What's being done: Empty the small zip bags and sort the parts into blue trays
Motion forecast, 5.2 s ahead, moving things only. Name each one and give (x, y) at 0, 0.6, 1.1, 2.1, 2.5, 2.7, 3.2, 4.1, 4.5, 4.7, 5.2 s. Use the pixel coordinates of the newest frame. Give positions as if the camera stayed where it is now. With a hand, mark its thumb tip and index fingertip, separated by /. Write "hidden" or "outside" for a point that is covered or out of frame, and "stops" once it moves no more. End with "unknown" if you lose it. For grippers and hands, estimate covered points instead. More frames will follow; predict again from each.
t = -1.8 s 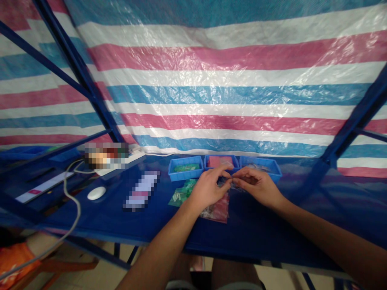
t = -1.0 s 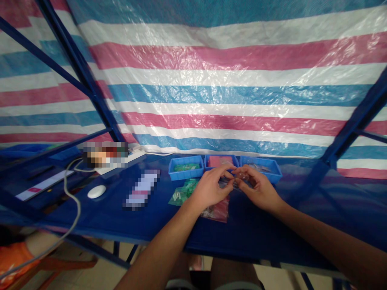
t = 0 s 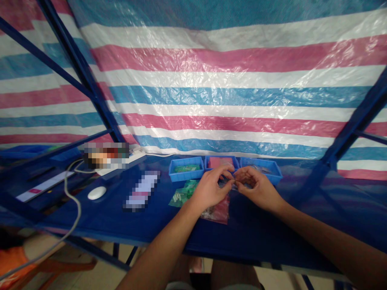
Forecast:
small clear zip bag: (235, 183) (234, 182) (232, 181) (234, 178) (236, 174) (235, 174) (233, 173) (258, 156) (258, 163) (258, 168) (258, 168)
left hand: (232, 182)/(235, 171) (231, 185)/(234, 169) (230, 187)/(236, 170) (232, 179)/(235, 175) (230, 177)/(236, 174) (228, 177)/(235, 174) (234, 179)/(235, 174) (233, 188)/(233, 180) (227, 189)/(231, 180) (222, 186)/(230, 182) (230, 177)/(233, 169)
right hand: (234, 184)/(236, 177) (235, 183)/(238, 176) (234, 183)/(234, 177) (237, 180)/(235, 177) (242, 176)/(237, 175) (244, 175)/(236, 175) (241, 178)/(234, 168) (263, 157)/(257, 152) (248, 173)/(244, 170) (236, 197)/(227, 184) (235, 183)/(233, 181)

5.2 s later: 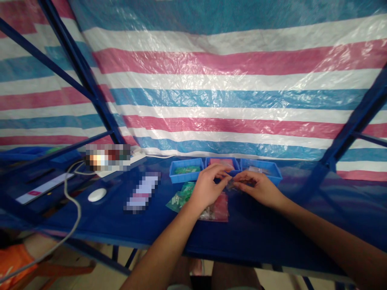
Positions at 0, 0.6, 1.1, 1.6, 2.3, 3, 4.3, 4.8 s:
left hand: (231, 178)/(233, 171) (233, 184)/(234, 175) (234, 186)/(235, 176) (232, 188)/(236, 176) (231, 181)/(237, 172) (232, 183)/(235, 173) (230, 178)/(233, 178) (233, 179)/(235, 176)
right hand: (236, 185)/(234, 182) (236, 185)/(237, 177) (238, 183)/(236, 175) (237, 183)/(235, 177) (238, 181)/(236, 180) (236, 183)/(238, 174) (243, 176)/(239, 167) (236, 183)/(235, 177)

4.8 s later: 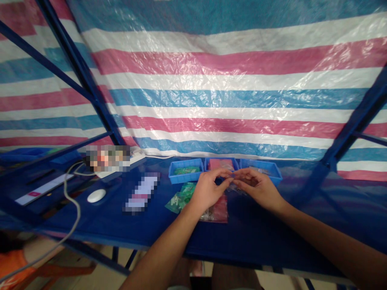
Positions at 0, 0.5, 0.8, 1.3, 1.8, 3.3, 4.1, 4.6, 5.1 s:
small clear zip bag: (232, 180) (233, 178) (233, 176) (253, 162) hidden hidden hidden hidden hidden
left hand: (232, 180)/(234, 176) (226, 179)/(237, 175) (228, 179)/(234, 175) (226, 182)/(232, 181) (222, 181)/(227, 180) (232, 181)/(235, 175) (233, 189)/(236, 180) (231, 189)/(236, 184) (231, 190)/(238, 179)
right hand: (235, 184)/(235, 177) (238, 181)/(235, 181) (242, 179)/(234, 179) (254, 164)/(254, 156) (242, 188)/(236, 182) (235, 182)/(233, 177) (236, 189)/(236, 180) (235, 187)/(235, 180) (234, 186)/(236, 179)

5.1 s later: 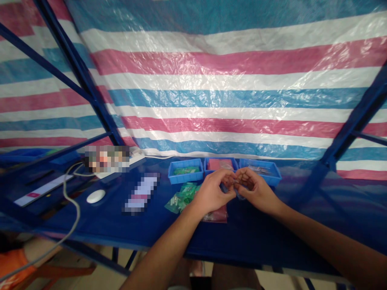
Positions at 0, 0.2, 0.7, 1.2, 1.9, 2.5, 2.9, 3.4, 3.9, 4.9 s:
small clear zip bag: (236, 184) (236, 184) (234, 184) (235, 179) (235, 183) (234, 179) (234, 180) (232, 177) (253, 165) hidden
left hand: (230, 190)/(237, 179) (230, 190)/(236, 180) (230, 188)/(234, 180) (234, 178)/(237, 175) (233, 183)/(234, 182) (233, 183)/(238, 179) (233, 181)/(234, 182) (230, 184)/(231, 183) (225, 178)/(227, 170) (234, 187)/(234, 172)
right hand: (234, 186)/(235, 180) (234, 184)/(234, 179) (233, 185)/(233, 181) (237, 181)/(235, 180) (235, 183)/(235, 179) (239, 180)/(237, 182) (240, 179)/(236, 182) (237, 180)/(234, 172) (254, 166)/(249, 159) (239, 181)/(234, 178)

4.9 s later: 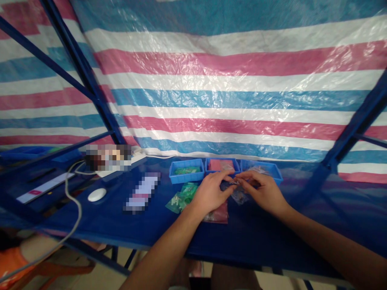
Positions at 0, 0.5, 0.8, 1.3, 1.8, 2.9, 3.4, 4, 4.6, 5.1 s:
small clear zip bag: (236, 184) (235, 180) (234, 182) (236, 186) (238, 183) (236, 176) (233, 180) (239, 175) hidden hidden
left hand: (236, 188)/(236, 173) (234, 184)/(235, 174) (233, 182)/(233, 175) (233, 191)/(238, 182) (235, 190)/(239, 179) (234, 181)/(237, 179) (234, 180)/(235, 171) (229, 174)/(235, 168) (227, 193)/(232, 184) (227, 192)/(233, 186)
right hand: (241, 181)/(236, 178) (238, 182)/(239, 175) (236, 184)/(236, 176) (238, 191)/(234, 183) (241, 185)/(240, 175) (240, 181)/(234, 174) (237, 181)/(235, 175) (243, 176)/(242, 175) (243, 179)/(240, 174) (240, 183)/(237, 180)

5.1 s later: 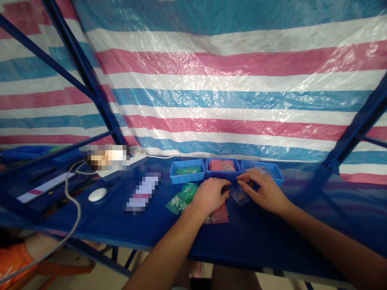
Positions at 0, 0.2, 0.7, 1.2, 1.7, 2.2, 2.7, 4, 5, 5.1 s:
small clear zip bag: (231, 189) (230, 188) (235, 181) (235, 185) (239, 187) (238, 186) (237, 183) hidden hidden hidden
left hand: (228, 192)/(233, 186) (225, 188)/(232, 184) (233, 183)/(234, 171) (232, 186)/(235, 181) (236, 191)/(241, 180) (235, 191)/(240, 179) (232, 188)/(239, 174) (231, 193)/(237, 189) (234, 187)/(236, 174) (233, 185)/(235, 174)

